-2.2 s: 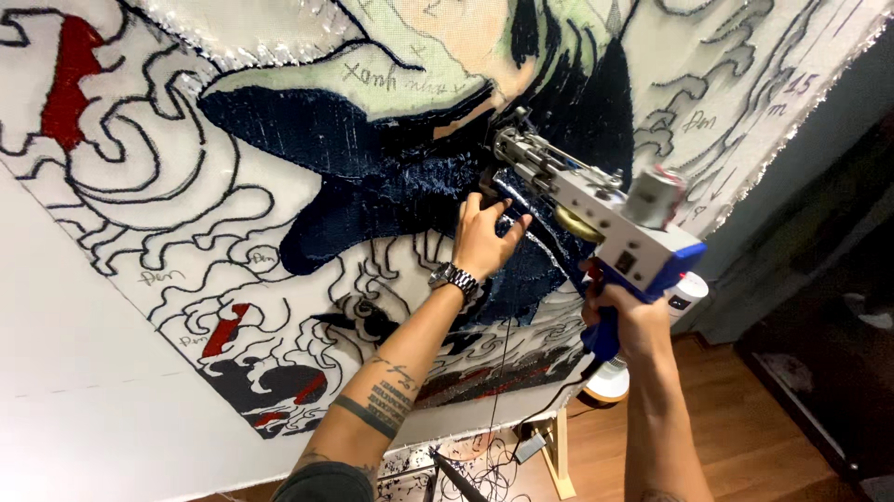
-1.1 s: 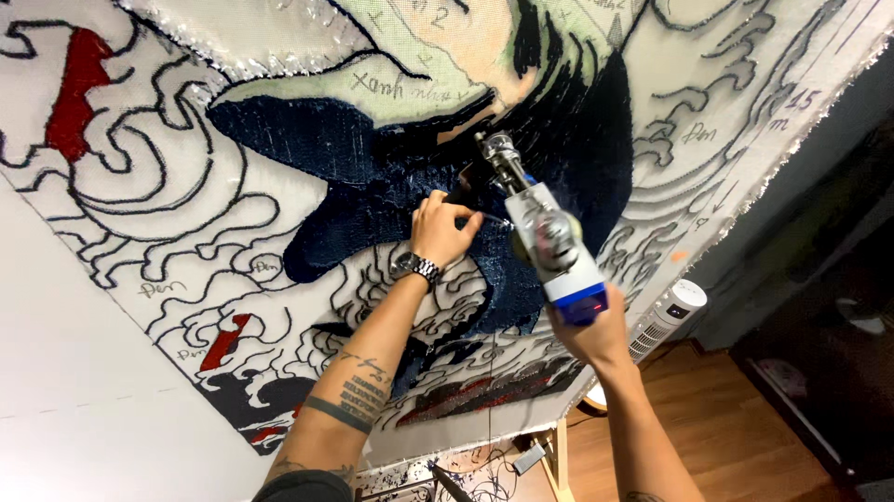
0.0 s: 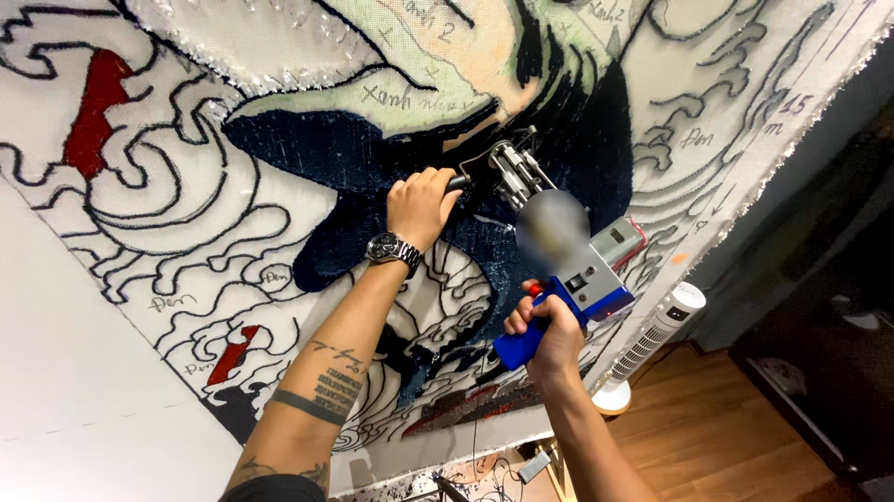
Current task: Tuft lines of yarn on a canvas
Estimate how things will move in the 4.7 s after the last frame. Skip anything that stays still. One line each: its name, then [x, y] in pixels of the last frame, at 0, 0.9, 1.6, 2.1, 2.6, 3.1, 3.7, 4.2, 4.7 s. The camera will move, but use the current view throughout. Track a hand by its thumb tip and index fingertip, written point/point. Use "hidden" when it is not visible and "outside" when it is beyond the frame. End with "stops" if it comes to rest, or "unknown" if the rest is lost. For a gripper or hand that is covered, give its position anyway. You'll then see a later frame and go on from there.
blue and silver tufting gun: [562, 251] [572, 238] [578, 233] [583, 228] [589, 227] [611, 241] [666, 282] [671, 299] [626, 263]
left hand: [460, 192]/[453, 175] [464, 182]/[461, 165] [470, 177]/[465, 160] [475, 178]/[469, 161] [479, 178]/[474, 160] [558, 215]/[548, 211] [573, 245]/[560, 250] [567, 254]/[554, 260] [534, 251]/[527, 252]
right hand: [533, 312]/[526, 286] [538, 303]/[532, 274] [548, 297]/[540, 270] [556, 293]/[552, 272] [560, 293]/[552, 271] [593, 312]/[593, 315] [651, 368]/[630, 331] [662, 379]/[632, 345] [618, 354]/[599, 308]

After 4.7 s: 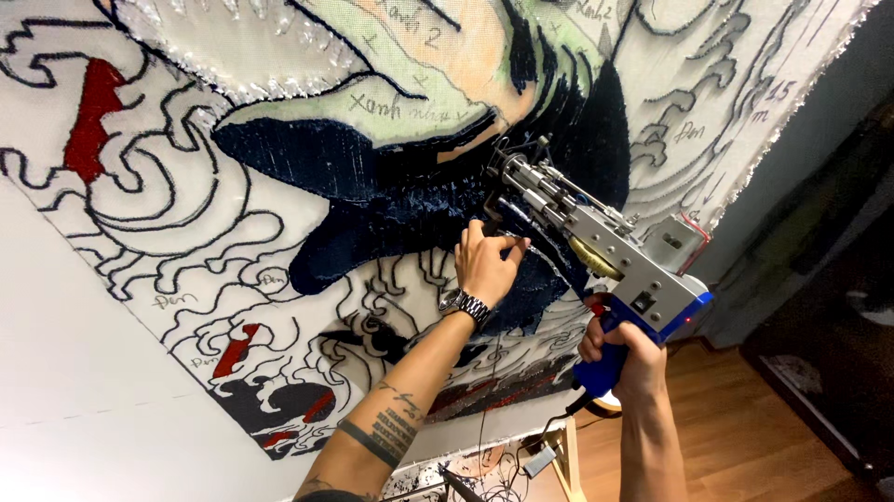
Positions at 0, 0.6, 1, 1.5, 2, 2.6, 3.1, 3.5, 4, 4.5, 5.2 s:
blue and silver tufting gun: [615, 254] [582, 224] [572, 224] [541, 236] [553, 233] [562, 229] [572, 220] [586, 230] [639, 265] [624, 248] [576, 223]
left hand: [526, 243]/[519, 245] [504, 219]/[498, 223] [491, 205]/[481, 212] [474, 203]/[462, 209] [473, 186]/[451, 192] [488, 183]/[470, 180] [496, 179]/[475, 173] [546, 211]/[521, 197] [564, 234]/[554, 230] [534, 239]/[527, 237] [508, 218]/[504, 213]
right hand: [607, 342]/[589, 298] [574, 293]/[573, 277] [555, 295]/[562, 304] [535, 303]/[544, 285] [526, 296]/[513, 268] [536, 298]/[531, 271] [550, 291]/[545, 267] [564, 284]/[558, 296] [618, 327]/[621, 341] [618, 331]/[605, 297] [564, 287]/[585, 261]

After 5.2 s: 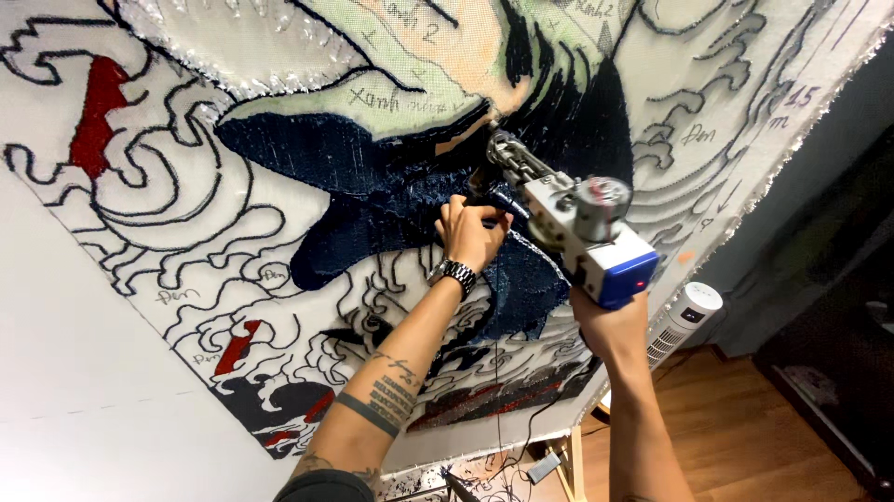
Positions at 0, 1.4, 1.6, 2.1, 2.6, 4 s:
blue and silver tufting gun: [576, 226] [606, 250] [600, 245] [577, 259] [564, 252] [568, 230]
left hand: [509, 220]/[504, 216] [525, 237]/[518, 235] [520, 232]/[515, 231] [521, 232]/[514, 231] [515, 229]/[509, 226] [491, 203]/[475, 192]
right hand: [561, 290]/[583, 264] [588, 328]/[590, 317] [582, 321]/[594, 319] [580, 328]/[596, 329] [574, 321]/[599, 326] [541, 298]/[531, 272]

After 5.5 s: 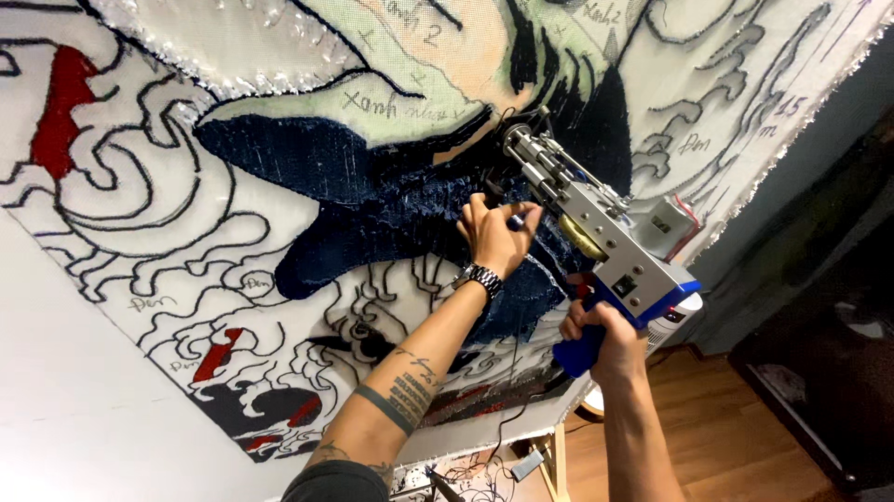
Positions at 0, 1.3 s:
blue and silver tufting gun: [605, 241] [583, 277]
left hand: [540, 215]/[531, 210] [508, 267]/[496, 267]
right hand: [585, 318]/[586, 314] [574, 380]/[552, 329]

